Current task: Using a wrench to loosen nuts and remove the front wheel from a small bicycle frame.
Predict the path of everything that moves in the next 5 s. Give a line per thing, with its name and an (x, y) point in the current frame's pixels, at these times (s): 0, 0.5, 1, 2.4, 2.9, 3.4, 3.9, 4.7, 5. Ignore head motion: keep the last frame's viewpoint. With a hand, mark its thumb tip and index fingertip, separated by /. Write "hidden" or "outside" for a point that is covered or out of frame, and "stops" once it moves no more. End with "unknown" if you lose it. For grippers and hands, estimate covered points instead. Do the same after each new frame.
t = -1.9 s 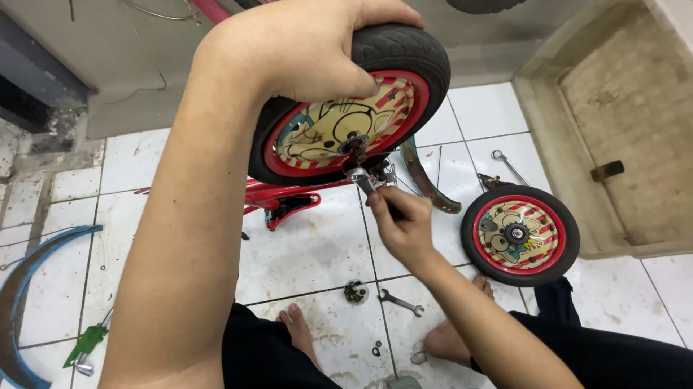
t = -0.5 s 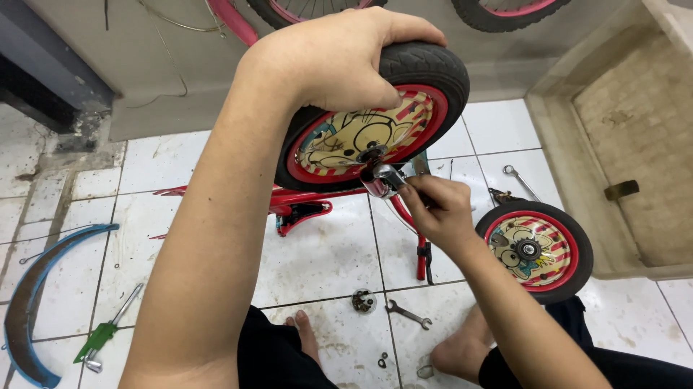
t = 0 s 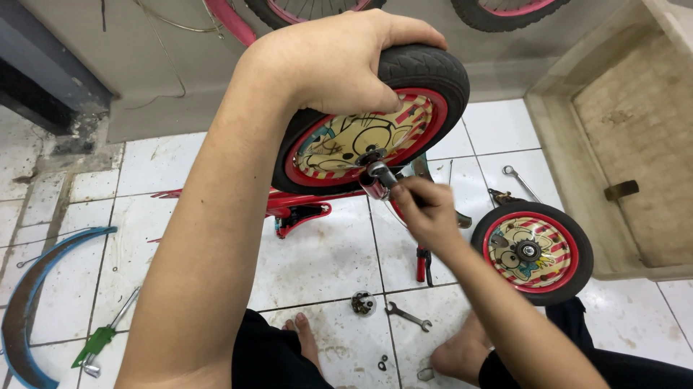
silver offset ring wrench: (401, 189) (386, 209) (423, 187) (402, 188) (395, 202) (431, 182) (364, 223) (416, 190) (364, 227)
left hand: (372, 108)/(436, 42) (376, 108)/(436, 45) (378, 106)/(440, 48) (379, 108)/(438, 48) (373, 107)/(434, 51) (377, 107)/(436, 51) (382, 111)/(436, 55) stops
right hand: (394, 191)/(388, 196) (387, 214)/(374, 227) (405, 186)/(413, 189) (395, 191)/(392, 201) (392, 209)/(382, 221) (408, 182)/(413, 183) (387, 203)/(359, 224) (401, 188)/(400, 195) (388, 201)/(359, 223)

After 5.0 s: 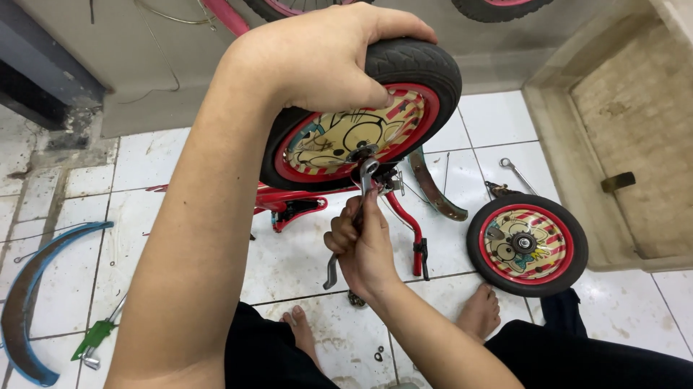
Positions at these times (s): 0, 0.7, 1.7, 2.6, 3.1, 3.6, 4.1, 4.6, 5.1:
silver offset ring wrench: (355, 219) (415, 179) (400, 193) (397, 186) (385, 199) (404, 183) (385, 186) (403, 192) (431, 173)
left hand: (366, 105)/(425, 44) (365, 98)/(426, 36) (365, 95)/(420, 27) (364, 101)/(409, 50) (369, 99)/(406, 43) (359, 107)/(351, 87) (357, 101)/(360, 92) (359, 95)/(349, 76) (361, 104)/(356, 95)
right hand: (379, 192)/(351, 215) (395, 180)/(398, 181) (390, 192)/(387, 202) (387, 187)/(382, 195) (388, 197)/(371, 215) (393, 182)/(392, 187) (385, 187)/(376, 204) (406, 196)/(392, 208) (406, 180)/(413, 171)

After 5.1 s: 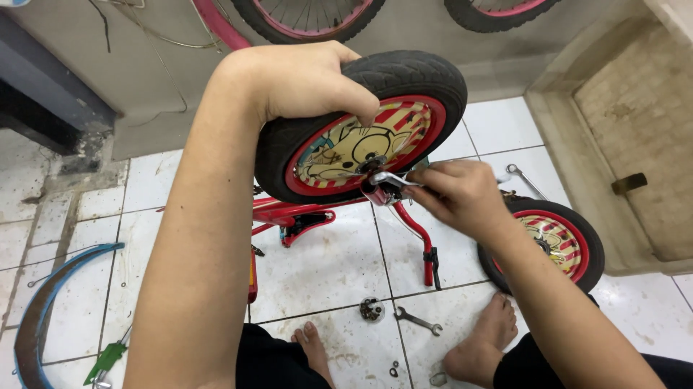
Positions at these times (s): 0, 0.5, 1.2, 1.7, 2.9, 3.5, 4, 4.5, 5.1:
silver offset ring wrench: (435, 183) (370, 223) (423, 196) (436, 184) (446, 178) (473, 162) (471, 138) (388, 197) (413, 206)
right hand: (411, 190)/(417, 180) (383, 207)/(366, 223) (413, 195)/(415, 197) (410, 191)/(414, 190) (412, 186)/(418, 181) (421, 180)/(444, 182) (418, 177)/(435, 164) (391, 200)/(379, 213) (405, 208)/(399, 216)

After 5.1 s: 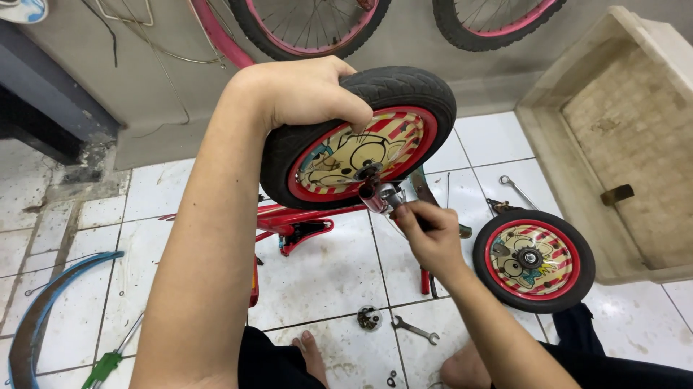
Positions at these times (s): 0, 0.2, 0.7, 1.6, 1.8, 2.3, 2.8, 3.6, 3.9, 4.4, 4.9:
silver offset ring wrench: (405, 210) (409, 203) (434, 189) (414, 204) (412, 199) (431, 181) (367, 233) (438, 179) (451, 172) (367, 234) (422, 200)
right hand: (398, 211)/(393, 219) (398, 204)/(397, 208) (404, 195)/(409, 193) (406, 205)/(398, 210) (402, 202)/(400, 202) (404, 192)/(407, 185) (382, 216)/(361, 234) (407, 190)/(415, 181) (412, 188)/(414, 180) (391, 203)/(365, 223) (404, 200)/(408, 199)

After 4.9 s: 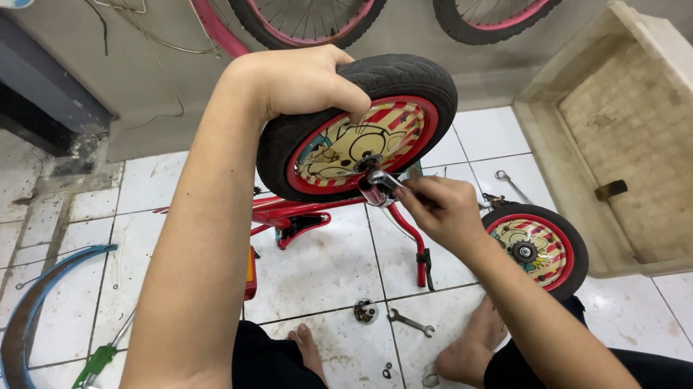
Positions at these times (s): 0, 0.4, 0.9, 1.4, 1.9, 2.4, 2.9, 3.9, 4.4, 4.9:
silver offset ring wrench: (418, 192) (455, 164) (371, 221) (404, 200) (458, 159) (370, 221) (415, 199) (402, 191) (428, 204) (391, 187)
right hand: (401, 193)/(405, 191) (406, 175)/(414, 170) (381, 201)/(359, 217) (396, 199)/(394, 201) (405, 180)/(420, 173) (385, 197)/(364, 215) (405, 199)/(402, 197) (394, 197)/(391, 200) (381, 207)/(387, 204) (381, 187)/(382, 183)

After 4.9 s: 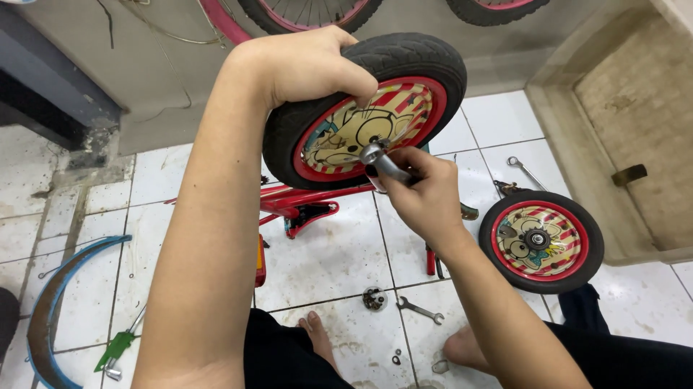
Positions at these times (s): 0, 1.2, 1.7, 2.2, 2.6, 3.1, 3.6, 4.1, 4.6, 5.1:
silver offset ring wrench: (393, 171) (501, 95) (464, 114) (467, 120) (463, 127) (471, 133) (459, 183) (426, 199) (421, 206) (422, 209)
bicycle front wheel with cartoon cover and no sprocket: (366, 115) (382, 130) (363, 128) (367, 127) (362, 136) (373, 142) (372, 126) (372, 144) (371, 155) (365, 162)
left hand: (362, 96)/(354, 88) (365, 130)/(325, 28) (291, 188)/(297, 174) (272, 198)/(290, 170) (275, 197)/(291, 170) (266, 196)/(280, 168) (309, 114)/(294, 85) (344, 102)/(358, 123) (356, 133)/(365, 125) (352, 140)/(361, 136)
right hand: (383, 171)/(383, 167) (480, 115)/(476, 73) (438, 115)/(444, 105) (441, 122)/(452, 116) (435, 131)/(454, 116) (447, 137)/(455, 112) (475, 189)/(466, 183) (428, 195)/(420, 196) (411, 202)/(411, 200) (400, 208)/(397, 202)

